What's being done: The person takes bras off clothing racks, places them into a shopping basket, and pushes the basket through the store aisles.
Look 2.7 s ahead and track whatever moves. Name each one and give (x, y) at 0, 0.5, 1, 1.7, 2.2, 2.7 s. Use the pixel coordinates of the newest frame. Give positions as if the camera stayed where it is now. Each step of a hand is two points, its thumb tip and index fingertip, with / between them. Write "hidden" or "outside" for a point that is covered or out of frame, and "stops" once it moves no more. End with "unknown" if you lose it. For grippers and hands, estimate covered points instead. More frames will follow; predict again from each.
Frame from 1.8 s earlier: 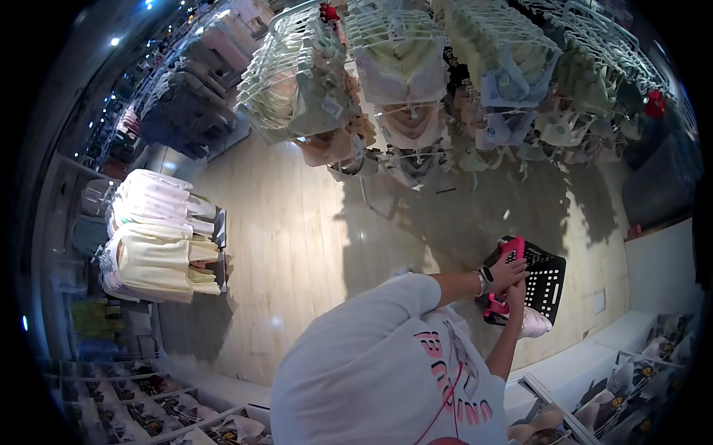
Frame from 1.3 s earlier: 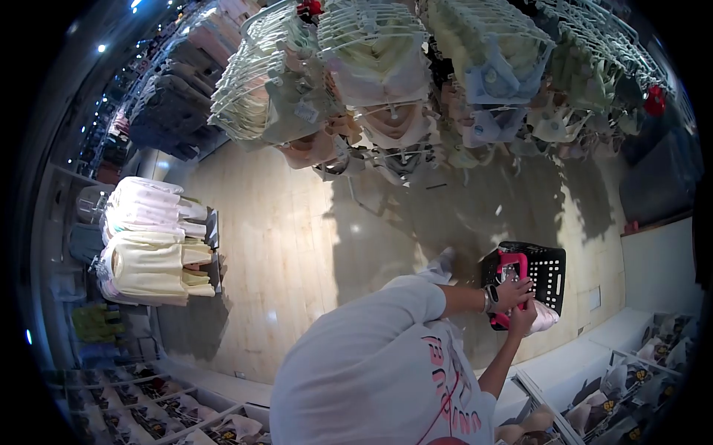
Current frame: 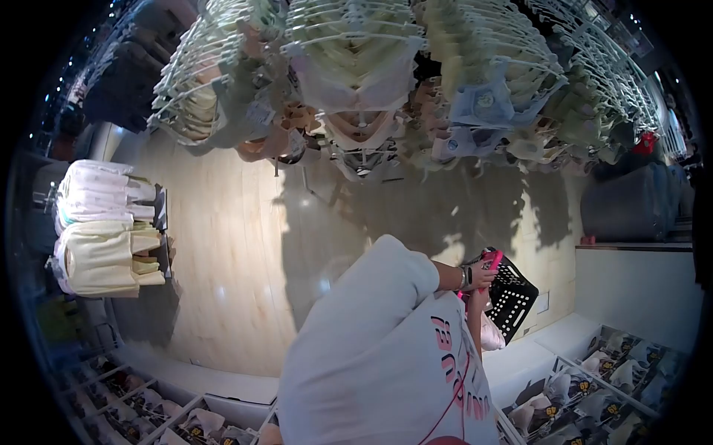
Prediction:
black shopping basket with pink handle: (504, 296) (461, 312) (412, 327) (317, 333) (323, 335) (367, 334)
left hand: (480, 285)/(486, 282) (424, 305)/(429, 300) (369, 342)/(368, 337) (281, 338)/(284, 337) (283, 337)/(287, 335) (311, 337)/(314, 337)
right hand: (480, 280)/(481, 279) (433, 328)/(437, 326) (383, 354)/(388, 354) (289, 344)/(295, 344) (290, 342)/(295, 341) (314, 345)/(321, 345)

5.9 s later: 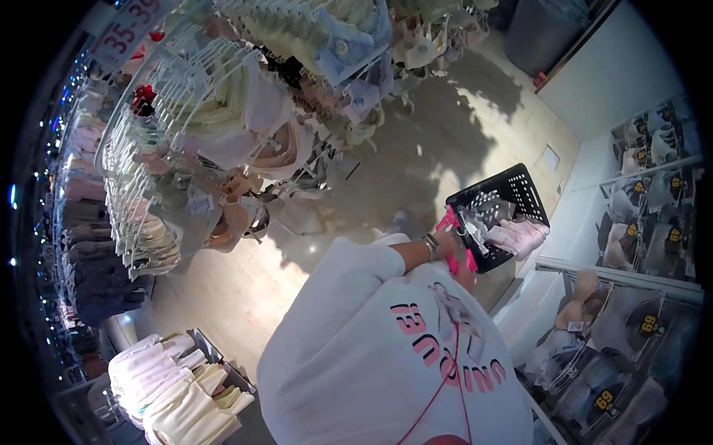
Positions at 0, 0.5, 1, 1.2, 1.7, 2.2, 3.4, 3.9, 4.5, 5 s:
black shopping basket with pink handle: (497, 218) (490, 246) (489, 263) (486, 268) (482, 261) (493, 225) (493, 163) (508, 162) (521, 164) (532, 160)
left hand: (447, 252)/(447, 251) (423, 295)/(422, 292) (432, 302)/(430, 300) (441, 299)/(440, 294) (450, 292)/(449, 288) (477, 262)/(474, 260) (506, 198)/(505, 198) (538, 207)/(535, 207) (545, 206)/(544, 205) (542, 196)/(539, 194)

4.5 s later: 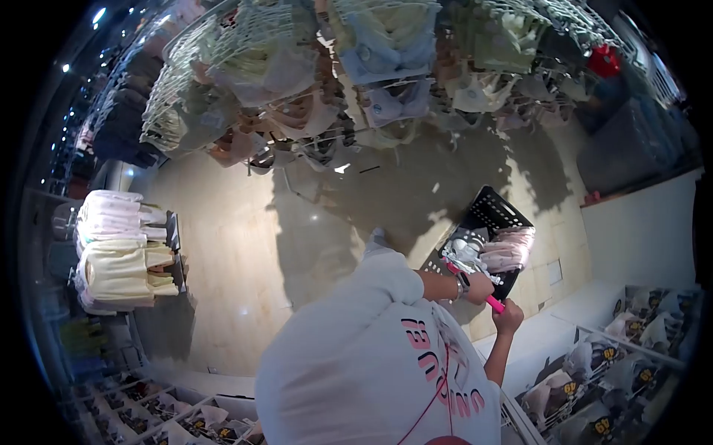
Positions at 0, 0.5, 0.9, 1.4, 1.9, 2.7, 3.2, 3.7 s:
black shopping basket with pink handle: (482, 245) (495, 247) (498, 252) (499, 252) (498, 249) (512, 250) (524, 241) (550, 227)
left hand: (479, 298)/(478, 296) (482, 286)/(481, 283) (482, 281)/(479, 276) (482, 283)/(479, 276) (480, 279)/(479, 276) (488, 282)/(489, 271) (499, 266)/(499, 258) (525, 249)/(524, 246)
right hand: (498, 302)/(503, 305) (499, 294)/(503, 303) (490, 290)/(498, 299) (493, 292)/(498, 299) (492, 292)/(497, 298) (496, 288)/(502, 295) (505, 279)/(510, 283) (525, 267)/(529, 271)

